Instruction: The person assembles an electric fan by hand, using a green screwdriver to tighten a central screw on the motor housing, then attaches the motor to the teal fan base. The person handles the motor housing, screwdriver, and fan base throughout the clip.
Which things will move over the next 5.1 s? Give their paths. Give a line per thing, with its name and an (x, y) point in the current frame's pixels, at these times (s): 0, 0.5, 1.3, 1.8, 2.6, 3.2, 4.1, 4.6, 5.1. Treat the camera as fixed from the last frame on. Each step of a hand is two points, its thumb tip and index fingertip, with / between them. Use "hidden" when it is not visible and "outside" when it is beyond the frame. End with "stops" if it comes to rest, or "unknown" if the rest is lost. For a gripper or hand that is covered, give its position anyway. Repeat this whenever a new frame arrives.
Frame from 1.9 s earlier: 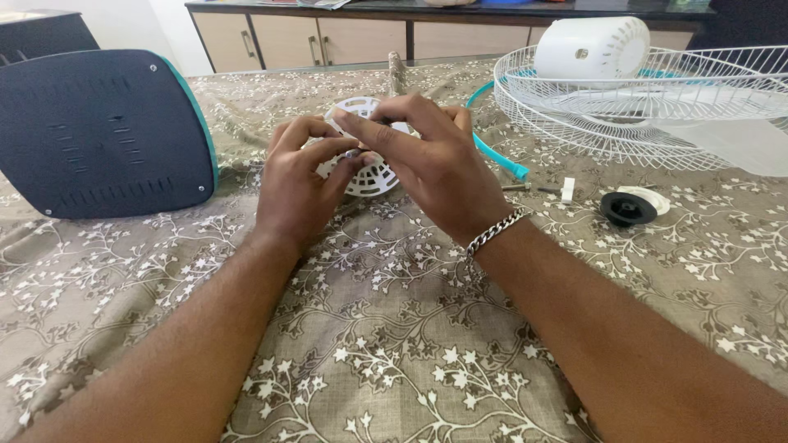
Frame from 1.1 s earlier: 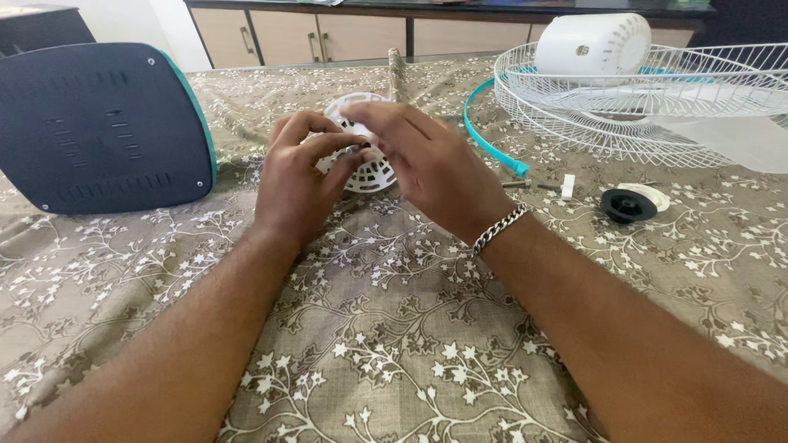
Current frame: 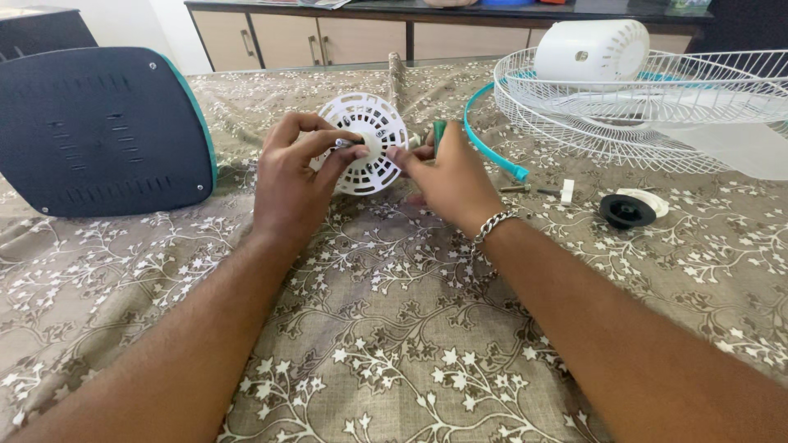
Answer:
green screwdriver: (438, 135) (439, 152) (439, 158) (416, 199) (480, 107) (520, 176) (466, 113) (418, 143) (412, 143)
left hand: (361, 154)/(353, 140) (378, 157)/(357, 126) (357, 185)/(335, 109) (353, 189)/(327, 107) (351, 187)/(313, 114) (348, 182)/(308, 112) (354, 189)/(324, 117) stops
right hand: (390, 149)/(427, 143) (404, 144)/(407, 152) (409, 148)/(398, 156) (403, 148)/(386, 155) (465, 100)/(454, 121) (501, 209)/(505, 201) (426, 136)/(428, 133) (392, 164)/(387, 165) (390, 163)/(389, 169)

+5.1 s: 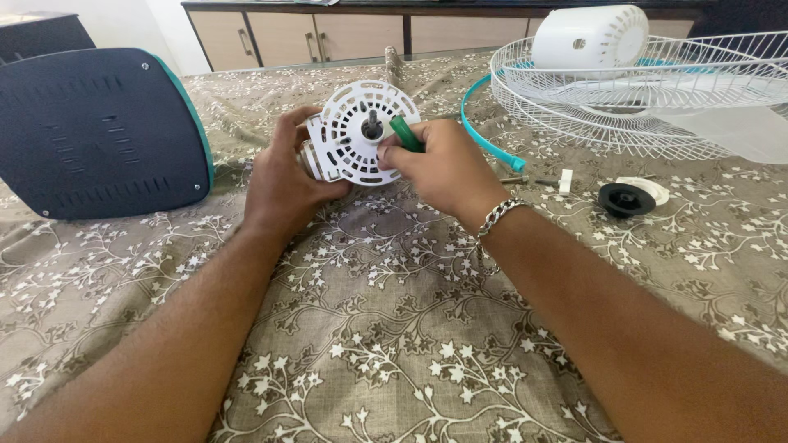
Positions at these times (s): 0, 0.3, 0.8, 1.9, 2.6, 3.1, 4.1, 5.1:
fan motor with white round slotted housing: (368, 133) (367, 133) (368, 132) (364, 130) (353, 123) (358, 128) stops
green screwdriver: (406, 135) (407, 139) (406, 139) (412, 134) (422, 87) (415, 108) (398, 111) (407, 103)
right hand: (385, 157)/(384, 163) (384, 155)/(387, 155) (381, 152)/(391, 159) (379, 144)/(396, 142) (403, 104)/(408, 97) (389, 119)/(408, 107) (372, 127)/(392, 94) (390, 113)/(398, 86)

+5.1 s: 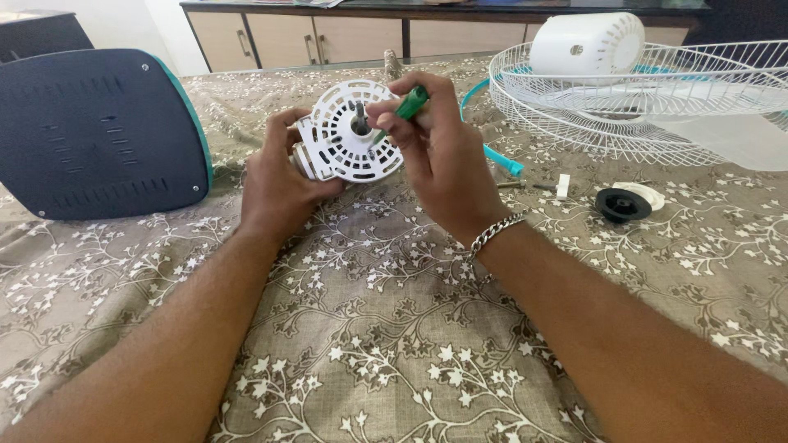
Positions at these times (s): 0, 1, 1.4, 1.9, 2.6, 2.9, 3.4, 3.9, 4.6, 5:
green screwdriver: (408, 107) (403, 114) (407, 101) (414, 107) (394, 118) (382, 124) (384, 122) (383, 122) (377, 138) (382, 132)
right hand: (390, 117)/(398, 90) (395, 134)/(398, 71) (400, 125)/(392, 102) (400, 123)/(403, 105) (378, 139)/(386, 116) (370, 144)/(364, 88) (376, 135)/(364, 86) (369, 132)/(356, 90) (371, 155)/(357, 110) (375, 145)/(356, 105)

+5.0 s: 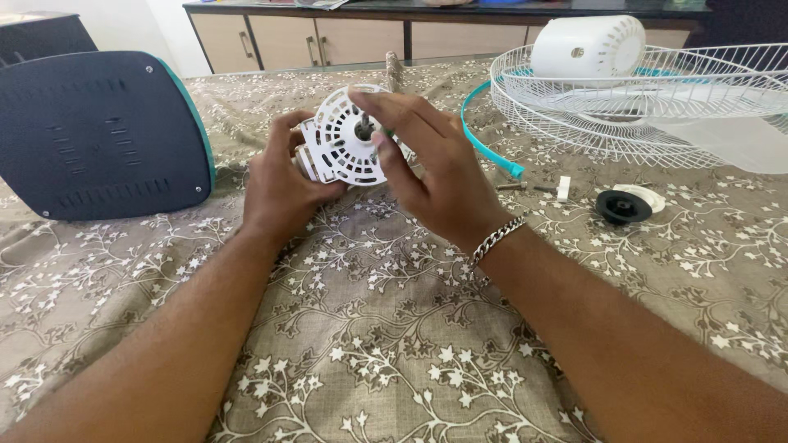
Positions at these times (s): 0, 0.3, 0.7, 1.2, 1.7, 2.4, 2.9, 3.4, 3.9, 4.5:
fan motor with white round slotted housing: (361, 135) (360, 135) (359, 133) (357, 131) (358, 132) (359, 133) (361, 131) (358, 132) (332, 118) (332, 116)
green screwdriver: (385, 133) (384, 137) (385, 139) (391, 123) (384, 127) (386, 138) (492, 81) (508, 165) (505, 190) (503, 185)
left hand: (348, 184)/(310, 120) (346, 185)/(307, 121) (346, 182)/(305, 119) (345, 182)/(303, 118) (345, 181)/(306, 119) (343, 185)/(303, 120) (342, 187)/(303, 121) (346, 186)/(307, 109) (325, 171)/(271, 102) (330, 171)/(289, 104)
right hand: (378, 146)/(359, 106) (370, 148)/(360, 91) (367, 147)/(355, 94) (379, 134)/(377, 65) (375, 141)/(361, 79) (374, 155)/(365, 110) (472, 76)/(464, 88) (492, 198)/(494, 182) (491, 222)/(493, 217) (493, 219)/(489, 212)

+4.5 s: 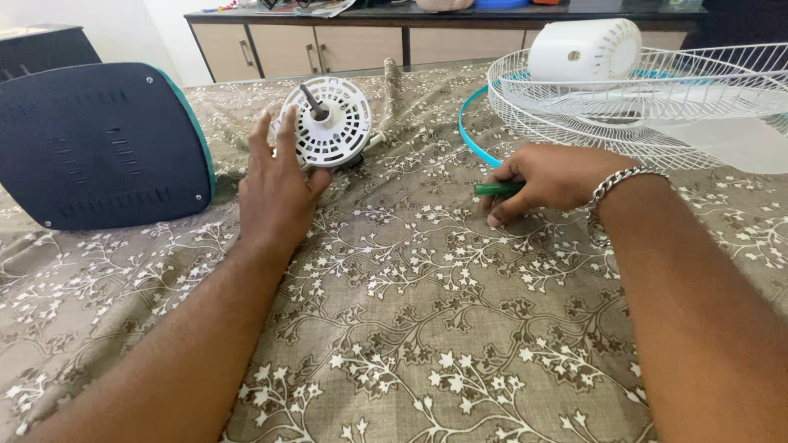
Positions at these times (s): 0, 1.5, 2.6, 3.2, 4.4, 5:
fan motor with white round slotted housing: (327, 124) (321, 147) (341, 142) (327, 143) (347, 145) (354, 145)
green screwdriver: (497, 190) (428, 145) (422, 141) (420, 143) (399, 149) (434, 135)
left hand: (327, 178)/(285, 113) (305, 155)/(305, 147) (338, 133)/(323, 132) (299, 135)/(297, 133) (344, 136)/(345, 125) (358, 148)/(357, 130)
right hand: (488, 223)/(484, 216) (412, 164)/(419, 164) (399, 154)/(398, 151) (405, 155)/(400, 156) (384, 153)/(376, 151) (416, 137)/(416, 132)

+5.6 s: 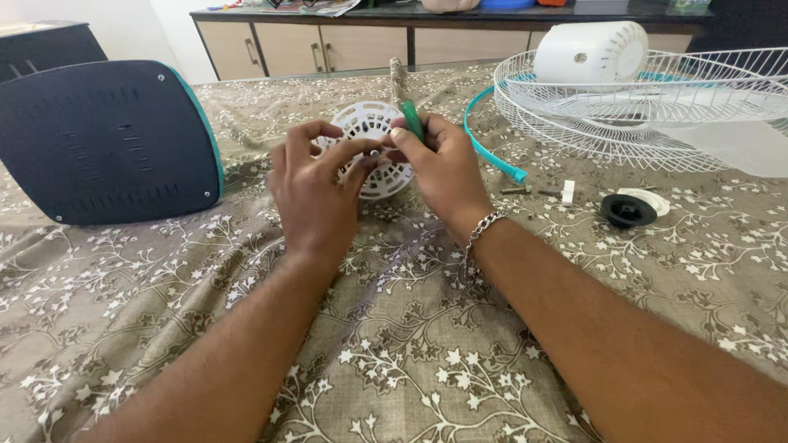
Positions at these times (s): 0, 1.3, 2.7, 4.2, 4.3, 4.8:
green screwdriver: (412, 122) (372, 110) (371, 113) (382, 109) (381, 108) (370, 113)
left hand: (373, 167)/(368, 149) (376, 163)/(320, 133) stops
right hand: (399, 130)/(392, 126) (363, 124)/(372, 121) (360, 127)/(370, 118) (363, 135)/(374, 121) (365, 137)/(375, 124) (359, 126)/(371, 120)

